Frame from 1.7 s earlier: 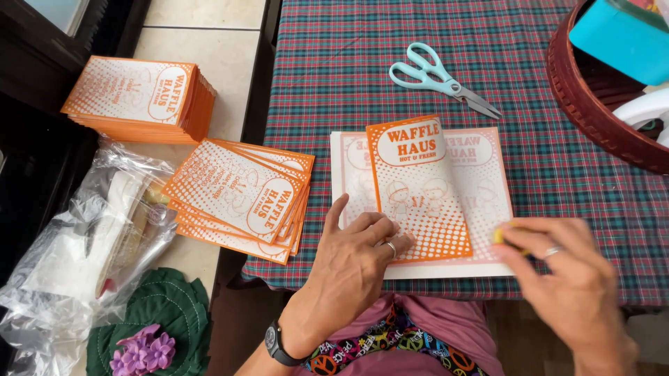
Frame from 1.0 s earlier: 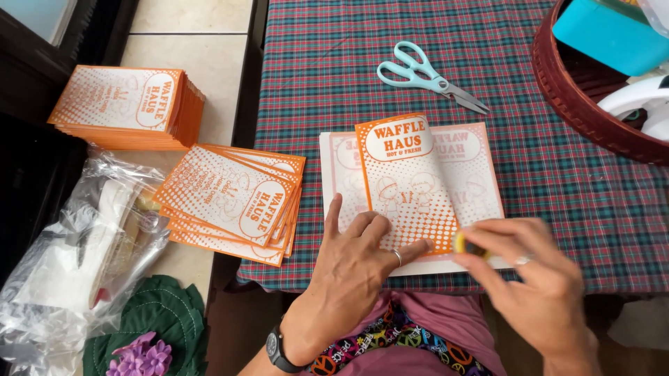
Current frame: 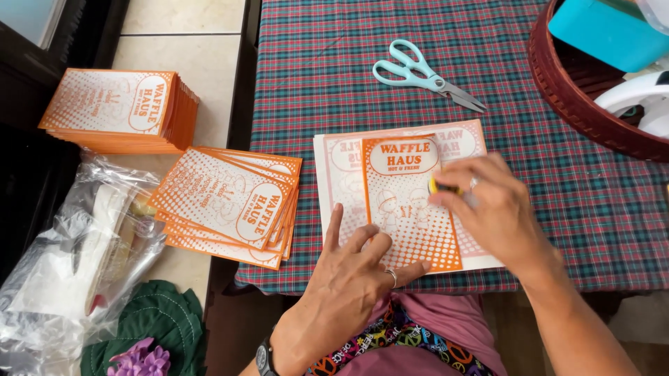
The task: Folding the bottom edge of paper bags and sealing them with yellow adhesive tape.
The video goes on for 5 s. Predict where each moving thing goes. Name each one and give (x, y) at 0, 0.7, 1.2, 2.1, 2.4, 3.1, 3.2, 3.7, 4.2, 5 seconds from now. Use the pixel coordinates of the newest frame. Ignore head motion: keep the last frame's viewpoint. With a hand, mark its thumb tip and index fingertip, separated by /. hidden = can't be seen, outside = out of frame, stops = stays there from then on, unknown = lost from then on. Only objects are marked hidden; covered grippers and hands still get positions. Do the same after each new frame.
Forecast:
small yellow tape roll: (440, 186) (445, 240) (454, 251) (486, 257) (471, 259) (553, 219) (553, 218) (553, 227) stops
folded orange Waffle Haus paper bag: (410, 205) (407, 202) (407, 197) (412, 198) (412, 200) (413, 205) (413, 205) (408, 209) (450, 355) (224, 207)
left hand: (395, 279)/(427, 262) (383, 278)/(426, 258) (381, 272)/(432, 251) (380, 264)/(408, 250) (381, 265)/(407, 253) (409, 296)/(399, 264) (401, 289)/(398, 265) (386, 282)/(399, 269) outside (269, 238)/(242, 221)
right hand: (430, 199)/(434, 178) (437, 257)/(438, 235) (441, 263)/(447, 240) (468, 261)/(479, 241) (454, 257)/(462, 247) (538, 216)/(553, 212) (536, 217)/(553, 212) (451, 278)/(460, 258) (562, 369)/(556, 348) (464, 275)/(462, 252)

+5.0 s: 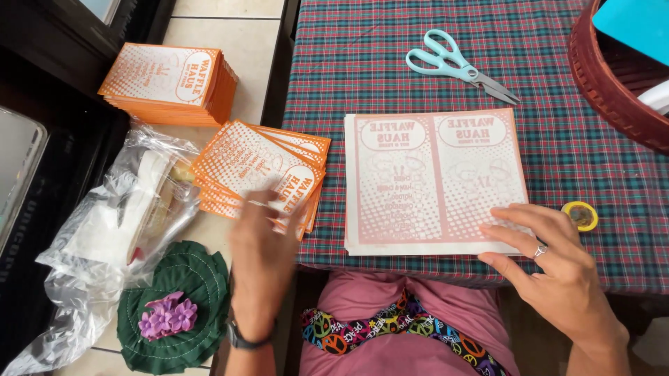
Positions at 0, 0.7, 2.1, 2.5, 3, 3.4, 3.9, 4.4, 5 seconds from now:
left hand: (298, 206)/(274, 187) (370, 253)/(359, 221) (378, 250)/(357, 210) (376, 252)/(365, 229) (377, 253)/(365, 231) (377, 251)/(364, 231) (376, 249)/(366, 230) (380, 253)/(365, 232) (376, 241)/(362, 231)
right hand: (485, 256)/(485, 231) (503, 253)/(521, 235) (501, 257)/(532, 232) (503, 257)/(524, 231) (503, 258)/(523, 233) (461, 257)/(466, 238) (449, 252)/(449, 233) (451, 246)/(450, 233) (447, 244)/(450, 234)

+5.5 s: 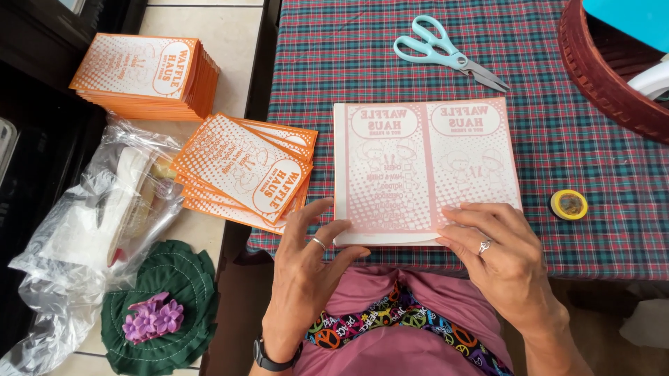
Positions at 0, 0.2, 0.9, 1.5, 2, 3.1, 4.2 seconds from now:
left hand: (364, 248)/(347, 226) (359, 248)/(351, 229) (351, 238)/(345, 232) (349, 223)/(344, 228) (350, 221)/(342, 229) (347, 228)/(373, 226) (395, 266)/(424, 228)
right hand: (439, 237)/(440, 224) (439, 239)/(440, 226) (439, 237)/(439, 227) (438, 230)/(447, 225) (437, 228)/(441, 220) (436, 229)/(441, 221) (469, 232)/(473, 227)

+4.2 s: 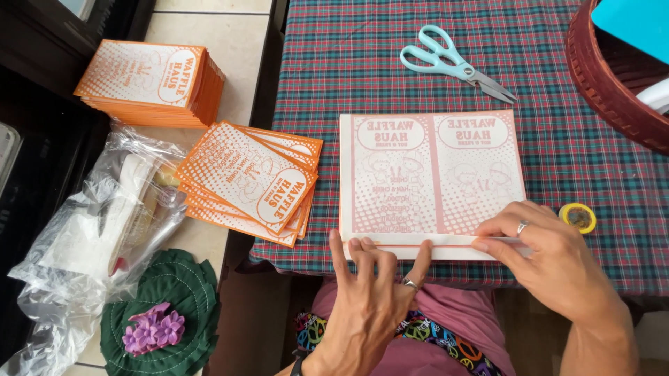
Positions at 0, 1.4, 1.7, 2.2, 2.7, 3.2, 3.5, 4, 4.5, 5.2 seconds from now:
small yellow tape roll: (577, 217) (577, 217) (577, 217) (577, 217) (586, 216) (518, 238) (459, 245) (461, 243) (435, 246) (557, 241)
left hand: (401, 278)/(431, 240) (393, 271)/(447, 239) (395, 271)/(447, 239) (397, 271)/(447, 238) (395, 272)/(444, 238) (392, 270)/(441, 238) (399, 270)/(441, 235) (395, 270)/(439, 238) (403, 264)/(407, 242) (387, 274)/(412, 244)
right hand: (476, 244)/(480, 239) (491, 245)/(496, 232) (497, 241)/(507, 228) (548, 235)/(554, 220) (566, 220)/(583, 212) (499, 257)/(506, 237) (454, 259)/(458, 244) (455, 260)/(459, 242) (427, 265)/(426, 244) (532, 248)/(554, 233)

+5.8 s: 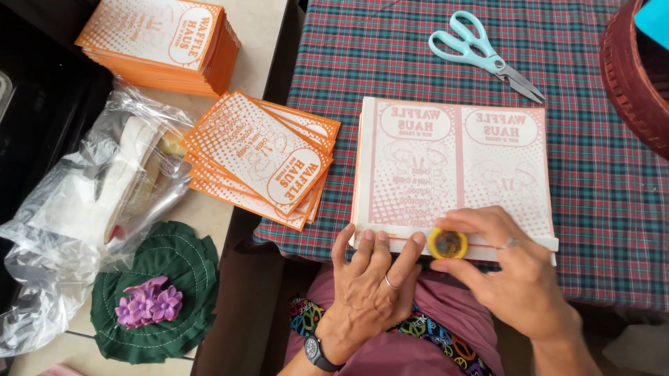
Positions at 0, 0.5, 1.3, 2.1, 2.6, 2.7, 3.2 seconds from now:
small yellow tape roll: (447, 242) (408, 234) (386, 226) (334, 200) (342, 203) (341, 197) hidden
left hand: (413, 261)/(418, 237) (434, 265)/(419, 233) (400, 239)/(394, 227) (348, 214)/(343, 198) (343, 213)/(354, 203) (360, 224)/(367, 218) (372, 228)/(364, 239)
right hand: (429, 262)/(441, 219) (442, 256)/(456, 235) (456, 250)/(462, 238) (456, 250)/(461, 240) (451, 254)/(463, 234) stops

